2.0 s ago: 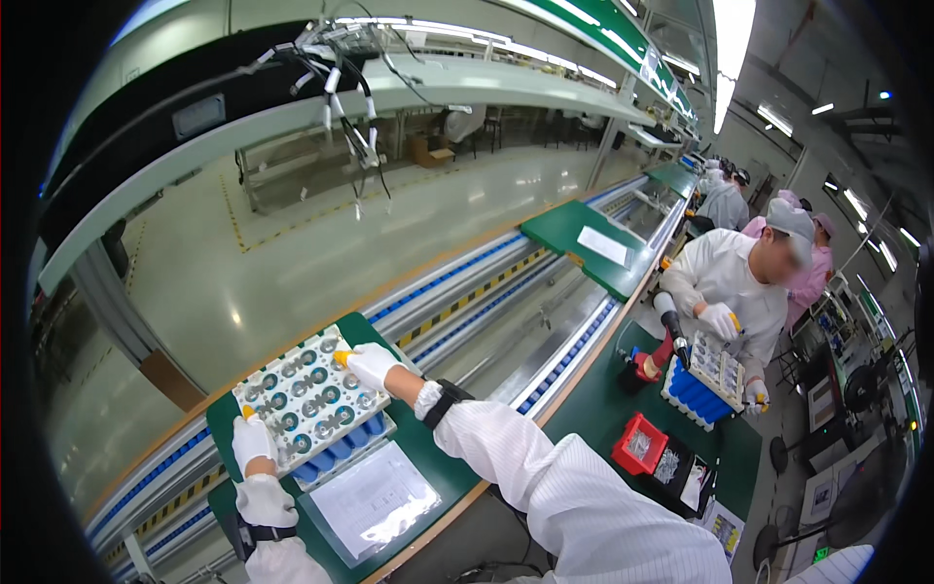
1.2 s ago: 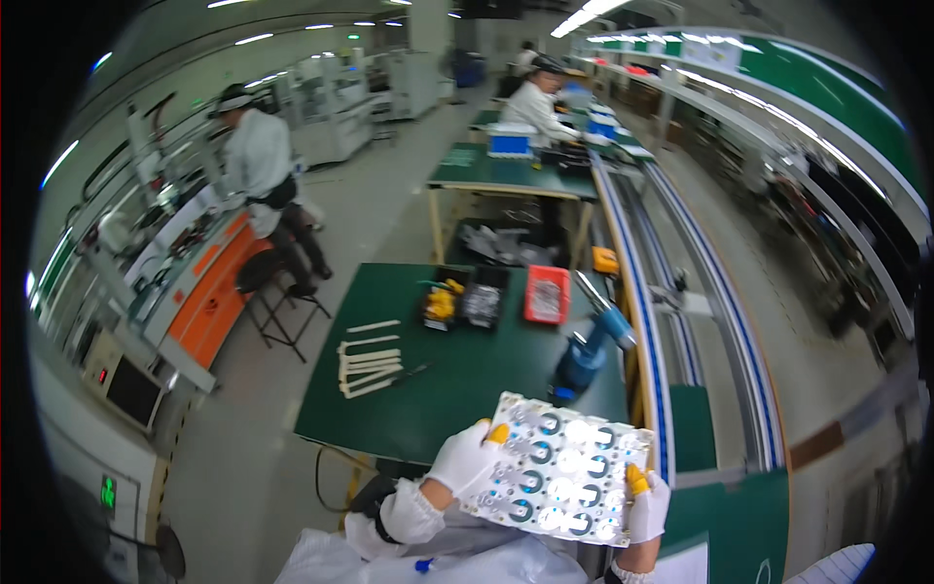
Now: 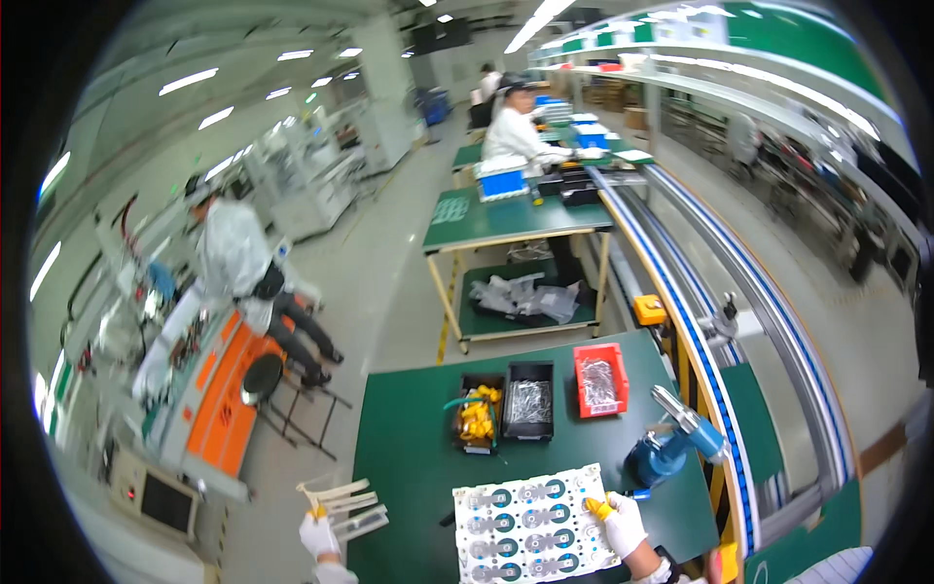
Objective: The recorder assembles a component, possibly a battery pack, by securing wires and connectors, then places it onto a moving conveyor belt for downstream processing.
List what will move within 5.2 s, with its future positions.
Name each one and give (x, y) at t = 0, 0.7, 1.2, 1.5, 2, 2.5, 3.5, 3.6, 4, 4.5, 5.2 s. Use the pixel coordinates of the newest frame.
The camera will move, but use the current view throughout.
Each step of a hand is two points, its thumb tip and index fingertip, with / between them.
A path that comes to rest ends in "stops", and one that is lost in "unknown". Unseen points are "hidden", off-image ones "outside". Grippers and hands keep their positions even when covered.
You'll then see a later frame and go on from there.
beige comb-shaped strip guard: (344, 508) (528, 527) (516, 536) (522, 530) (515, 502) stops
left hand: (326, 513)/(326, 513) outside/(506, 565) (454, 553)/(417, 528) (482, 534)/(455, 510) (439, 536)/(427, 513) outside outside outside outside (507, 459)/(552, 437) (541, 520)/(527, 498)
right hand: (587, 504)/(588, 512) (581, 567)/(587, 550) (586, 560)/(599, 535) (578, 566)/(586, 547) (587, 569)/(594, 552) unknown

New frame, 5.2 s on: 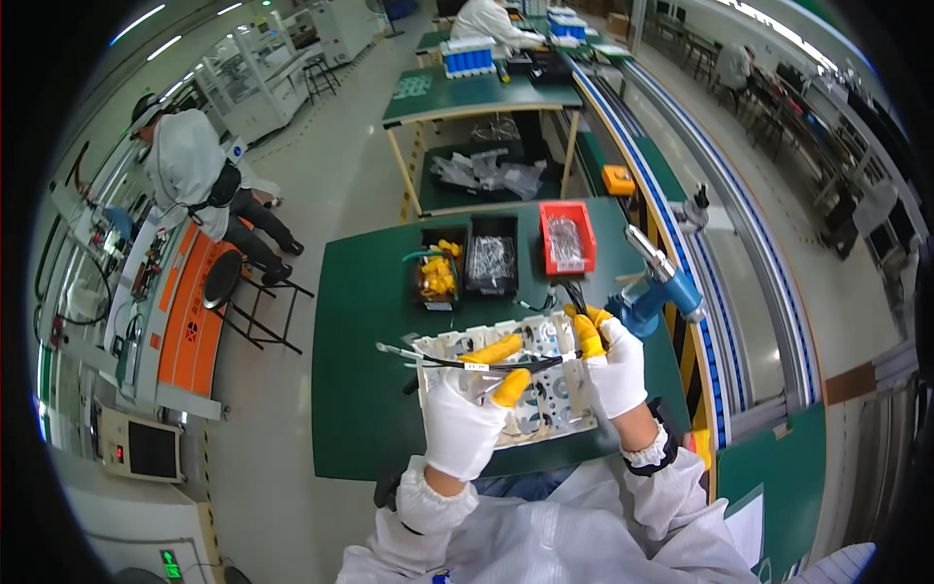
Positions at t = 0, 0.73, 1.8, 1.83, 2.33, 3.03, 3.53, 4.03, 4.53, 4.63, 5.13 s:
black wire harness with white labels: (540, 359) (562, 357) (579, 351) (578, 352) (573, 354) (549, 382) (548, 375) (552, 371) stops
left hand: (524, 373)/(507, 349) (501, 404)/(503, 395) (542, 404)/(544, 369) (539, 400)/(541, 369) (517, 397)/(516, 388) (506, 424)/(518, 410) (513, 426)/(511, 417) (517, 425)/(517, 419) (508, 435)/(494, 368) (519, 429)/(497, 363) (523, 419)/(494, 366)
right hand: (578, 323)/(573, 312) (589, 355)/(588, 344) (597, 358)/(606, 340) (598, 361)/(606, 341) (596, 362)/(595, 354) (558, 424)/(553, 407) (546, 416)/(554, 408) (554, 418)/(556, 405) (563, 424)/(560, 411) stops

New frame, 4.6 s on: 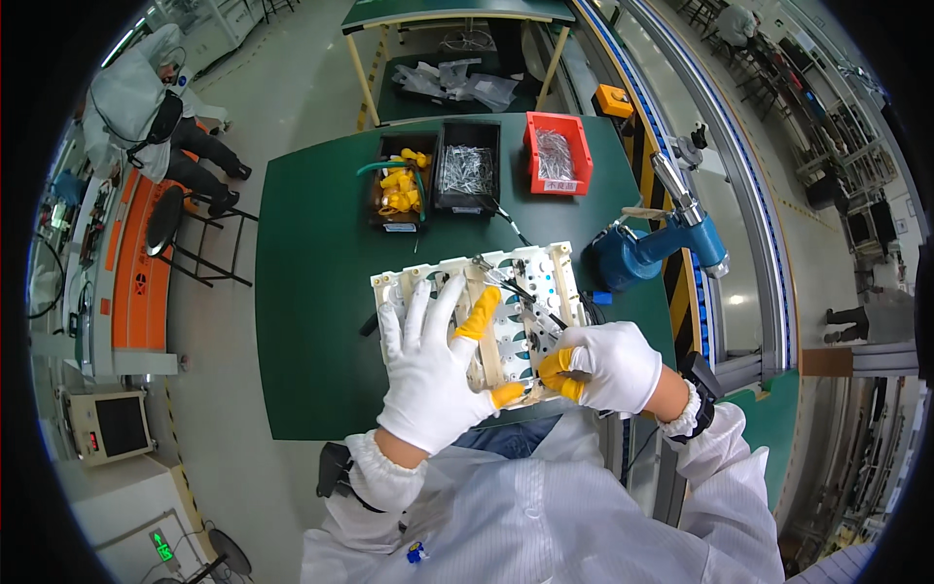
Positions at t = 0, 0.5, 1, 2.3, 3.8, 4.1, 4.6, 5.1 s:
left hand: (508, 385)/(481, 304) (512, 373)/(476, 307) (510, 376)/(494, 302) (509, 376)/(494, 323) (505, 377)/(485, 309) stops
right hand: (560, 382)/(557, 367) (564, 383)/(554, 368) (556, 309)/(544, 291) (462, 164)/(471, 158) (553, 403)/(542, 385) (533, 402)/(523, 390) (530, 401)/(526, 386) (534, 391)/(522, 385)

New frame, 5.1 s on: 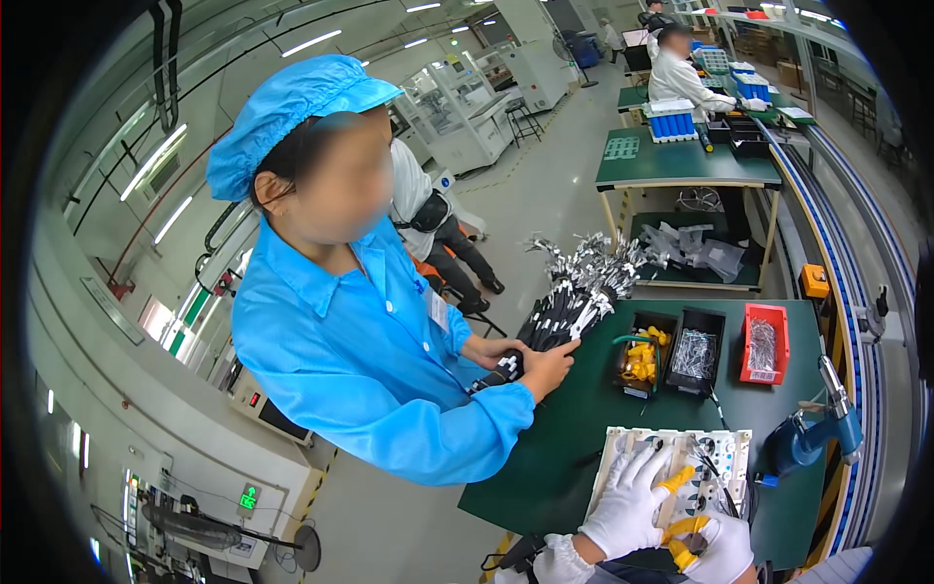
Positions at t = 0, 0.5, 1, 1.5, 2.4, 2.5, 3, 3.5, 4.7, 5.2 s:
right hand: (684, 542)/(677, 535) (683, 540)/(677, 531) (678, 543)/(676, 531) (680, 539)/(678, 528) (678, 544)/(690, 540) (679, 545)/(690, 541) (680, 545)/(693, 543) (682, 546)/(695, 545) (678, 551)/(690, 547) (676, 552)/(697, 551)

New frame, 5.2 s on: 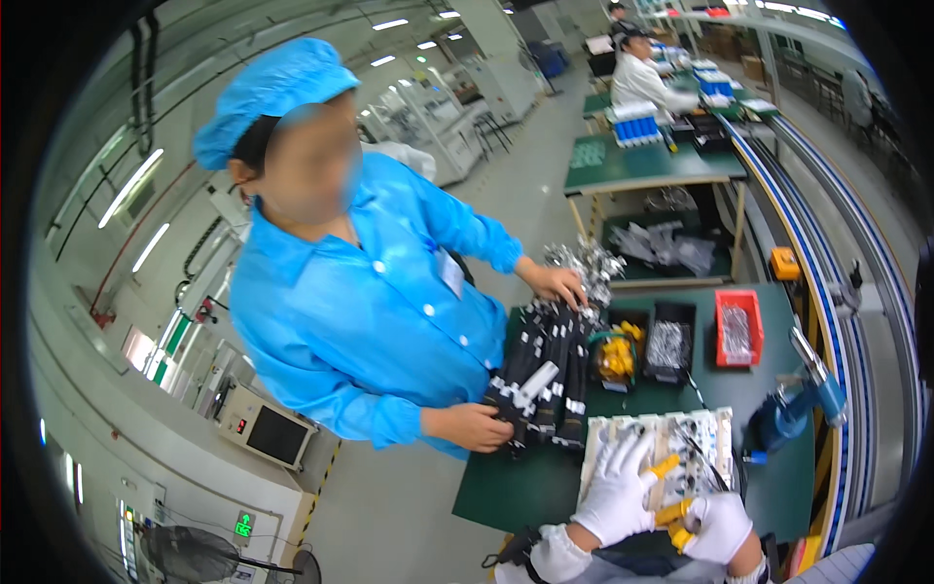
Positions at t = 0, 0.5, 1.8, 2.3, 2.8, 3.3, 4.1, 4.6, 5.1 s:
blue pneumatic rivet gun: (795, 406) (795, 406) (739, 506) (714, 537) (715, 546) (712, 543) stops
left hand: (665, 507)/(667, 459) (660, 512)/(664, 465) (670, 513)/(672, 464) stops
right hand: (672, 533)/(693, 530) (672, 536)/(695, 535) (731, 536)/(743, 526) (708, 568)/(727, 548) (710, 575)/(730, 553) (706, 573)/(731, 556) (709, 570)/(731, 553) (713, 567)/(736, 549) (704, 570)/(730, 555)

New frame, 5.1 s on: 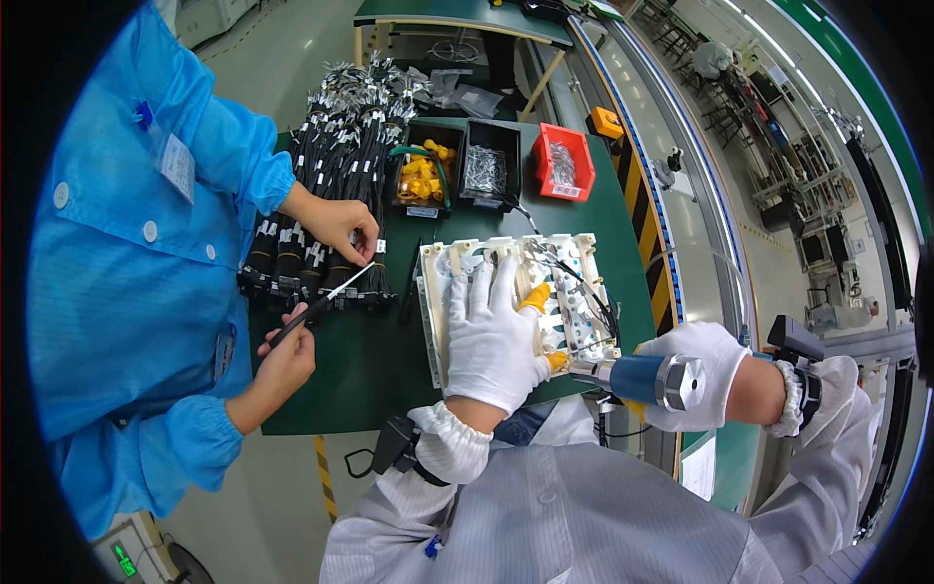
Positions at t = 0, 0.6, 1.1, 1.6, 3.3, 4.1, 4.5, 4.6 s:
blue pneumatic rivet gun: (652, 380) (658, 378) (647, 373) (652, 329) (696, 276) (689, 290) stops
small blue cylinder: (608, 288) (608, 288) (608, 288) (608, 288) (597, 358) (612, 264) stops
left hand: (548, 355)/(530, 308) (552, 354)/(532, 308) (550, 356)/(530, 316) (539, 350)/(525, 294) (614, 382)/(604, 365) (575, 339)/(564, 322) (567, 298)/(552, 292) (561, 296)/(546, 291)
right hand: (648, 413)/(658, 392) (653, 409)/(663, 387) (644, 407)/(649, 387) (639, 357)/(641, 348) (687, 252)/(678, 237) (636, 337)/(642, 323) (590, 313)/(595, 302) (593, 306)/(597, 303)

